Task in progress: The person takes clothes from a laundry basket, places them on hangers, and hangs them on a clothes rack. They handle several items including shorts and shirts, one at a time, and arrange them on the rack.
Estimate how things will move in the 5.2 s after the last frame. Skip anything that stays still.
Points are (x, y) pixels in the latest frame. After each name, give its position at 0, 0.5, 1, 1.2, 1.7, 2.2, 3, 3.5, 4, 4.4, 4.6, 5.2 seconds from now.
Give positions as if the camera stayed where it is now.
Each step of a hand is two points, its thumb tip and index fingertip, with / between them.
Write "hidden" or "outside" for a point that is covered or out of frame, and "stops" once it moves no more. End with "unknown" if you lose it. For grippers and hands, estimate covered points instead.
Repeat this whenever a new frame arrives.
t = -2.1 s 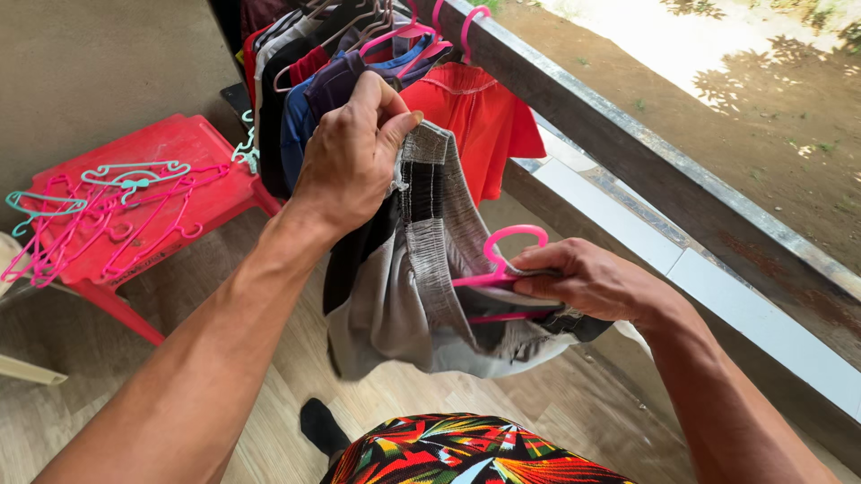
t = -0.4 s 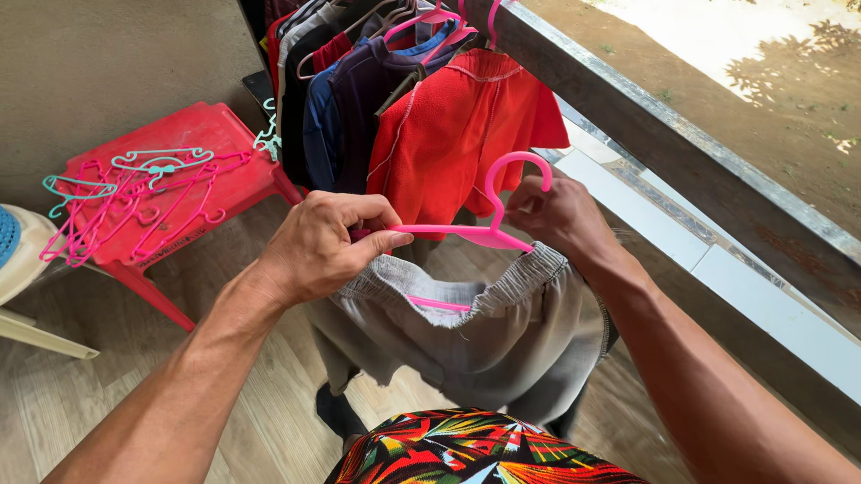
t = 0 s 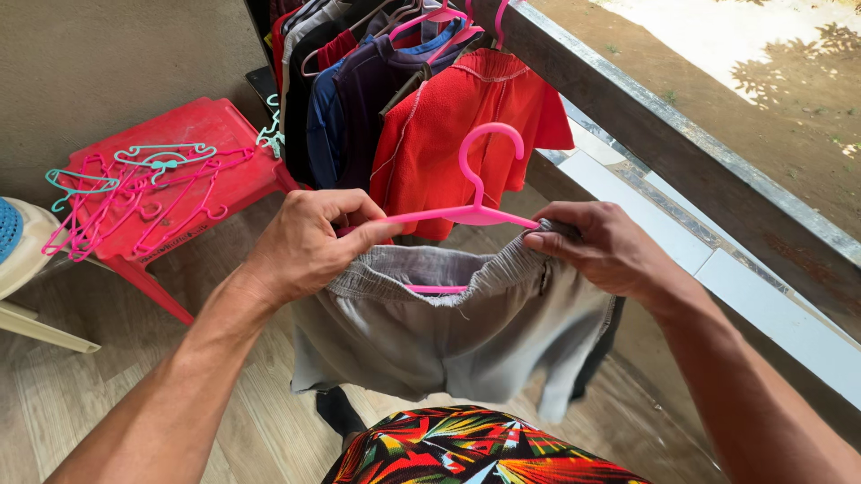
gray shorts: (451, 323) (443, 293) (440, 315) (432, 323) (473, 286) (439, 286) (458, 273) (438, 280) (439, 281) (447, 295) (442, 282) (436, 287)
thick pink hanger: (475, 215) (472, 235) (476, 243) (479, 246) (489, 206) (487, 191) (478, 182) (459, 175) (440, 179) (440, 191) (429, 181) (422, 184)
left hand: (394, 226)/(384, 230) (377, 130)/(324, 162) (406, 145)/(378, 158) (386, 153)/(364, 167) (394, 249)/(382, 252) (387, 196)/(362, 224) (418, 217)/(409, 209) (409, 213)/(391, 216) (410, 220)/(386, 217) (425, 231)/(425, 212) (419, 216)/(420, 199) (409, 218)/(415, 215)
right hand: (530, 241)/(538, 240) (525, 257)/(525, 267) (532, 264)/(521, 274) (531, 265)/(530, 286) (577, 197)/(558, 216) (522, 232)/(556, 249) (535, 207)/(539, 234) (549, 188)/(555, 187) (518, 221)/(519, 238) (520, 217)/(518, 228) (560, 189)/(552, 196) (567, 219)/(557, 230)

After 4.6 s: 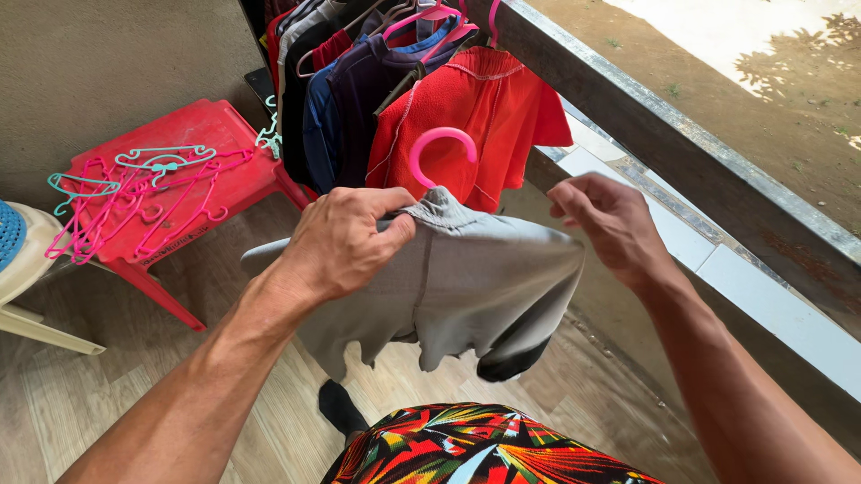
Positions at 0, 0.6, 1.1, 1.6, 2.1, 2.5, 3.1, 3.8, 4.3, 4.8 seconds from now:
gray shorts: (437, 282) (432, 287) (439, 282) (459, 271) (487, 259) (492, 235) (505, 240) (499, 235) (489, 212) (476, 207)
thick pink hanger: (425, 180) (420, 183) (459, 181) (513, 171) (531, 157) (546, 126) (579, 89) (578, 75) (541, 59) (517, 70)
left hand: (415, 216)/(416, 199) (405, 217)/(412, 214) (421, 237)/(412, 211) (359, 233)/(358, 209) (541, 142)/(518, 130) (567, 99)/(534, 111) (604, 60)/(571, 76) (587, 64)/(554, 87) (543, 39)/(519, 70) (506, 74)/(483, 68)
right hand: (559, 189)/(551, 197) (566, 219)/(556, 231) (516, 228)/(503, 217) (558, 222)/(536, 214) (564, 205)/(546, 197) (571, 186)/(570, 158) (587, 164)/(581, 157) (574, 154)/(589, 130) (559, 123)/(576, 109) (542, 128)/(569, 117)

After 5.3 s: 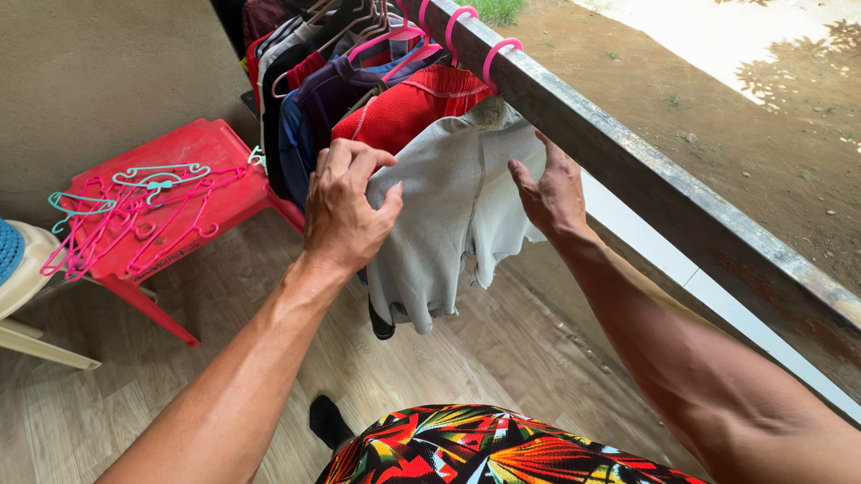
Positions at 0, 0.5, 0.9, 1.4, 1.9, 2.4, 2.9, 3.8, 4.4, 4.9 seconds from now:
left hand: (399, 189)/(390, 162) (363, 234)/(348, 196) (286, 287)/(261, 251) (100, 394)/(67, 363) outside outside outside outside/(3, 189) (83, 213)/(87, 200) (158, 214)/(157, 209)
right hand: (511, 165)/(540, 132) (493, 190)/(516, 152) (451, 222)/(468, 189) (313, 274)/(327, 243) (192, 304)/(208, 274) (124, 268)/(137, 243) (82, 188)/(94, 172) (111, 183)/(132, 184) (184, 217)/(200, 220) (233, 237)/(246, 238)

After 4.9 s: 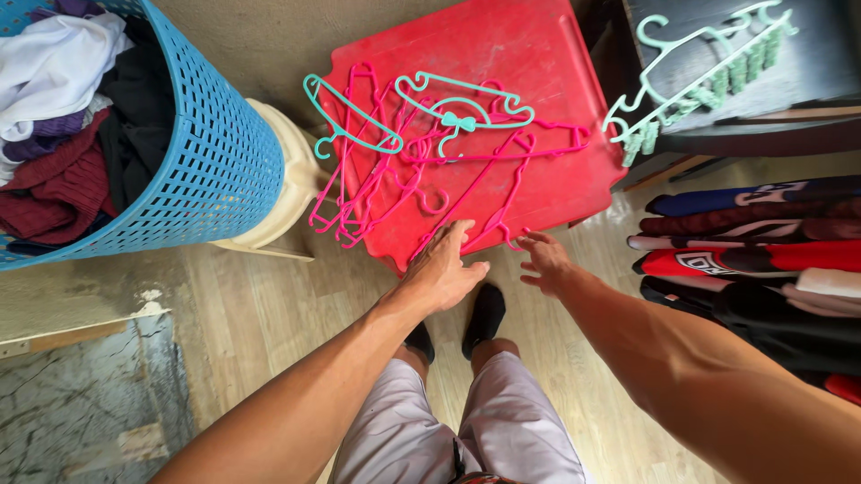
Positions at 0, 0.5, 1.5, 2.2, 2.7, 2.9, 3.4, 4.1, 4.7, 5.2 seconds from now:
thin pink hanger: (482, 202) (483, 199) (488, 246) (457, 271) (282, 347) (84, 442) outside outside outside outside
white and purple shorts: (51, 74) (51, 74) (51, 74) (51, 74) (51, 74) (51, 74) (51, 74) (51, 74) (51, 74) (74, 91)
left hand: (485, 265)/(464, 220) (475, 252)/(453, 218) (445, 300)/(423, 255) (393, 349)/(387, 297) (276, 447)/(313, 387) outside/(200, 453) outside outside outside outside
right hand: (518, 239)/(526, 233) (519, 237)/(522, 236) (557, 256)/(557, 240) (578, 253)/(559, 222) (345, 382)/(377, 251) (190, 434)/(229, 286) outside outside outside/(12, 160) outside/(25, 143)

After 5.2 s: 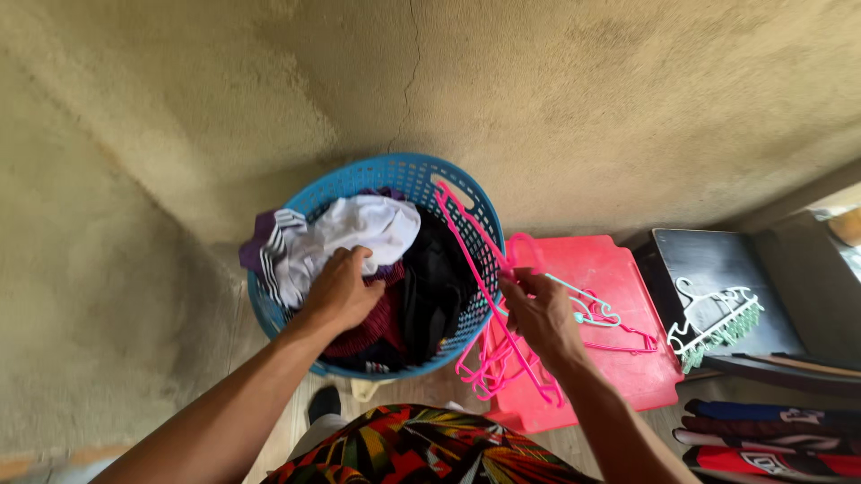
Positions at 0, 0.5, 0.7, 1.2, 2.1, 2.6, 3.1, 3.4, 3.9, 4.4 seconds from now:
thin pink hanger: (495, 285) (455, 308) (454, 320) (431, 299) (325, 328) stops
white and purple shorts: (336, 239) (339, 250) (340, 246) (320, 239) (357, 260) (367, 254) (362, 263) (375, 274) (357, 262) (354, 273)
left hand: (382, 285)/(367, 256) (361, 286)/(355, 278) (348, 256)/(340, 251) (219, 196)/(234, 191) (314, 200)/(336, 207) (359, 290)/(322, 171) (284, 202)/(299, 182) (316, 268)/(319, 224) (289, 200)/(298, 201) (320, 260)/(309, 196)
right hand: (504, 282)/(502, 285) (496, 301)/(488, 295) (495, 311)/(489, 309) (472, 289)/(474, 284) (371, 258)/(365, 248) (382, 197)/(368, 199) (400, 241)/(406, 217) (443, 209)/(428, 197) (388, 223)/(382, 208) (404, 224)/(393, 214)

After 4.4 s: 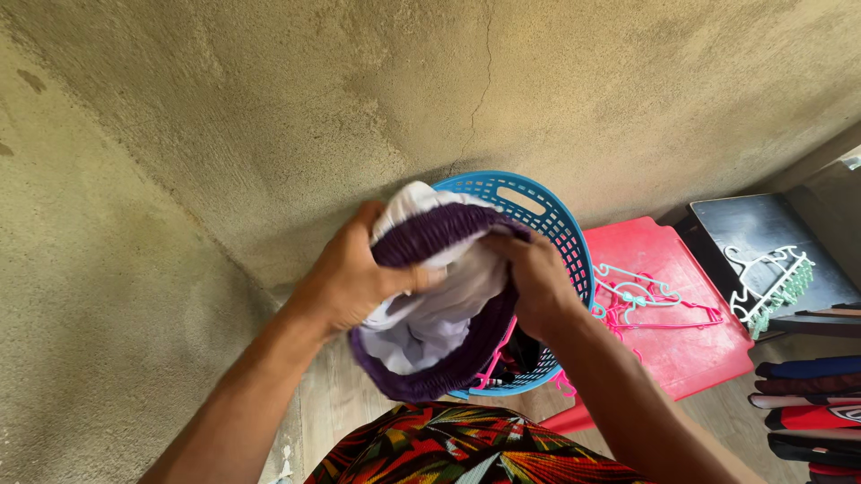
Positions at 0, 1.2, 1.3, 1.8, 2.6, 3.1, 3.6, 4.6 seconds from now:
white and purple shorts: (430, 289) (447, 288) (445, 288) (430, 286) (460, 288) (435, 261) (433, 275) (456, 272)
left hand: (443, 276)/(414, 219) (422, 258)/(443, 250) (413, 244)/(437, 239) (409, 240)/(430, 237) (491, 282)/(467, 229) (403, 209)/(412, 197) (387, 220)/(400, 220) (350, 198)/(348, 193)
right hand: (490, 237)/(476, 229) (497, 244)/(496, 215) (500, 242)/(505, 214) (486, 237)/(472, 240) (510, 225)/(488, 209) (507, 258)/(498, 246) (533, 223)/(527, 227) (616, 218)/(601, 226)

